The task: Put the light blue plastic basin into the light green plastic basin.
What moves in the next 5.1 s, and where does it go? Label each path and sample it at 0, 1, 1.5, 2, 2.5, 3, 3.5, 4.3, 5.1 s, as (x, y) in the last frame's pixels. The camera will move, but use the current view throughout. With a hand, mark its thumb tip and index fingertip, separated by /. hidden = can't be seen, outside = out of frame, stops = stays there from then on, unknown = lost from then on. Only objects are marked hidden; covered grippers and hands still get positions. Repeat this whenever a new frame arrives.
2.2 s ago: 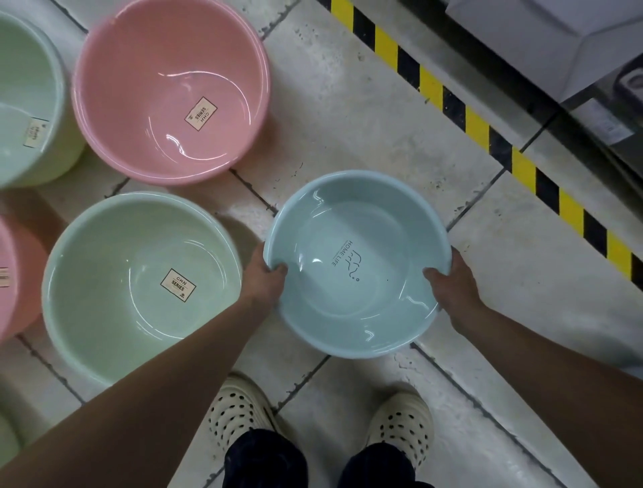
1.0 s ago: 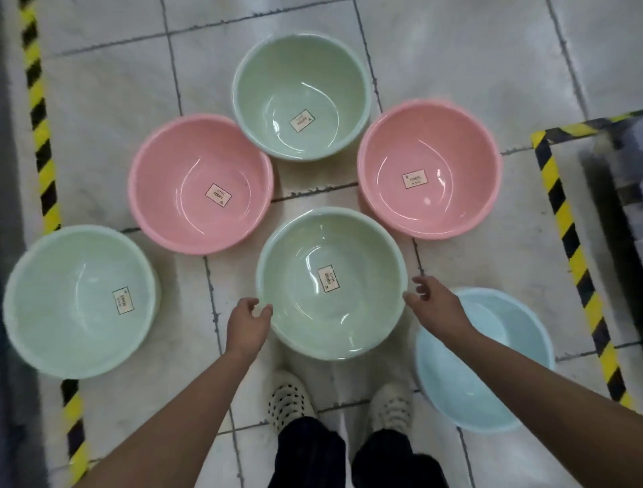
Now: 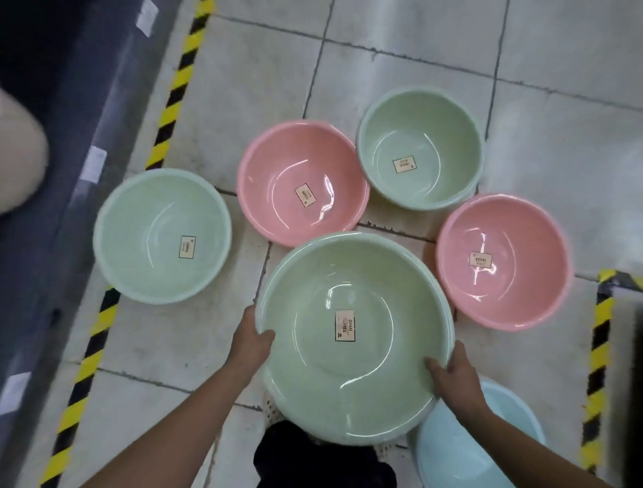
light green plastic basin: (355, 337) (64, 246) (139, 226) (167, 234) (160, 177) (271, 153) (309, 176) (285, 181) (387, 81)
left hand: (270, 333)/(268, 309) outside (81, 268)/(71, 262) (114, 265)/(105, 262) (79, 195)/(71, 183) (188, 133)/(188, 120) (250, 160)/(248, 150) (231, 159)/(229, 149) (316, 21)/(320, 8)
right hand: (429, 362)/(439, 347) (161, 219)/(180, 205) (201, 209)/(211, 195) (221, 224)/(229, 208) (238, 176)/(245, 166) (341, 181)/(356, 174) (360, 203)/(374, 200) (338, 209)/(357, 196) (464, 148)/(475, 150)

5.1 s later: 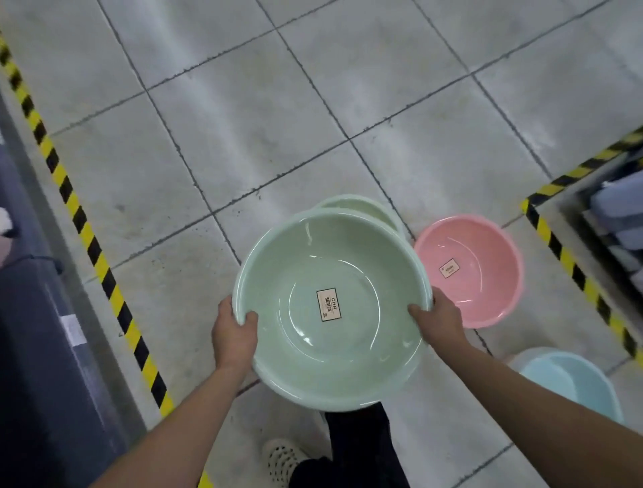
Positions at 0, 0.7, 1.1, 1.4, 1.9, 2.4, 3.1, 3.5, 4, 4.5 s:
light green plastic basin: (333, 309) (364, 255) (353, 255) (353, 253) (384, 245) (510, 264) (469, 275) (476, 277) (491, 286) (491, 286)
left hand: (253, 312)/(245, 296) (311, 241)/(303, 224) (308, 241)/(304, 226) (308, 238)/(304, 223) (337, 213)/(337, 202) (463, 220)/(465, 214) (440, 236)/(441, 227) (450, 237)/(448, 226) (489, 264)/(478, 246) (637, 367)/(618, 355)
right hand: (414, 308)/(418, 294) (412, 281)/(417, 278) (392, 282)/(402, 277) (393, 281)/(403, 277) (434, 275)/(445, 263) (552, 315)/(560, 319) (489, 320)/(494, 327) (497, 323)/(502, 327) (544, 375)/(550, 380) outside

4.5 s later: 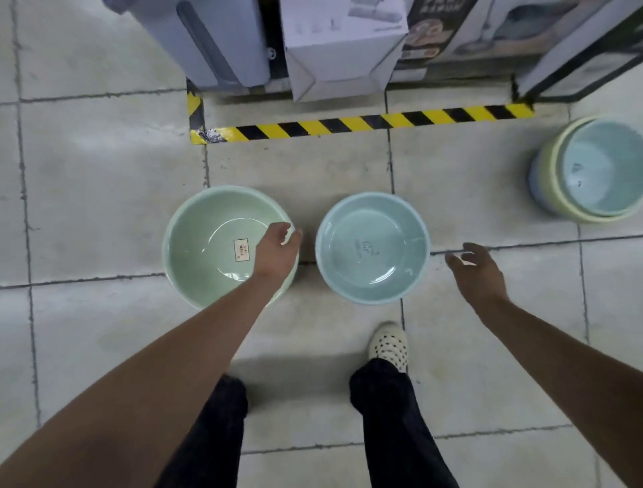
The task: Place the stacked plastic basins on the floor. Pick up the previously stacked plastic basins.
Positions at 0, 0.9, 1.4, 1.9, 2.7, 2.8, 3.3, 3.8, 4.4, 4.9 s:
light blue basin with elephant print: (372, 248) (370, 247) (375, 229) (244, 221) (238, 251) (242, 248) (242, 250) (212, 252) stops
left hand: (300, 231)/(292, 229) (326, 257)/(319, 249) (314, 239)/(314, 223) (167, 249)/(164, 230) (175, 274)/(174, 261) (180, 272)/(174, 262) (183, 271)/(163, 257) (260, 247)/(264, 231) outside/(629, 273) outside
right hand: (448, 254)/(461, 246) (412, 261)/(419, 244) (424, 251)/(433, 225) (300, 233)/(307, 203) (276, 261)/(277, 258) (276, 258)/(280, 254) (275, 253)/(287, 245) (375, 247)/(386, 234) outside outside

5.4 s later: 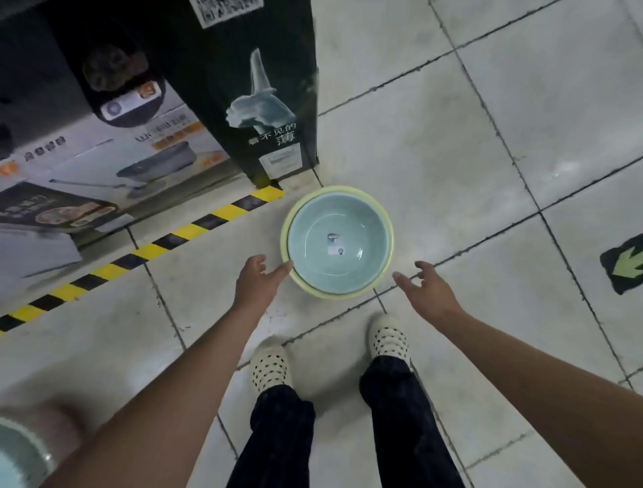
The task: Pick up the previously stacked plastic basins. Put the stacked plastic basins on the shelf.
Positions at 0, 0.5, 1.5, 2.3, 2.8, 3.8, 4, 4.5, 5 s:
nested blue and yellow basins: (337, 242) (336, 244) (146, 311) outside outside outside stops
left hand: (291, 261)/(267, 255) (302, 261)/(281, 244) (49, 440)/(2, 419) outside outside outside outside outside outside
right hand: (395, 270)/(416, 261) (375, 247)/(388, 224) (158, 282)/(118, 220) outside outside outside outside outside outside

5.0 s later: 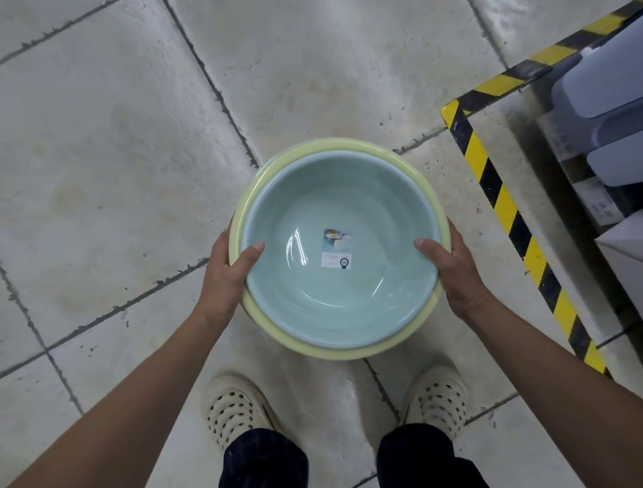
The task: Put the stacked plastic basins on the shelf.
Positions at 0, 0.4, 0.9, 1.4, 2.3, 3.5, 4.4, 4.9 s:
nested blue and yellow basins: (340, 249) (325, 272) hidden hidden hidden hidden outside outside
left hand: (263, 242)/(255, 222) (210, 267)/(205, 231) unknown
right hand: (415, 240)/(414, 211) (436, 252)/(441, 193) unknown

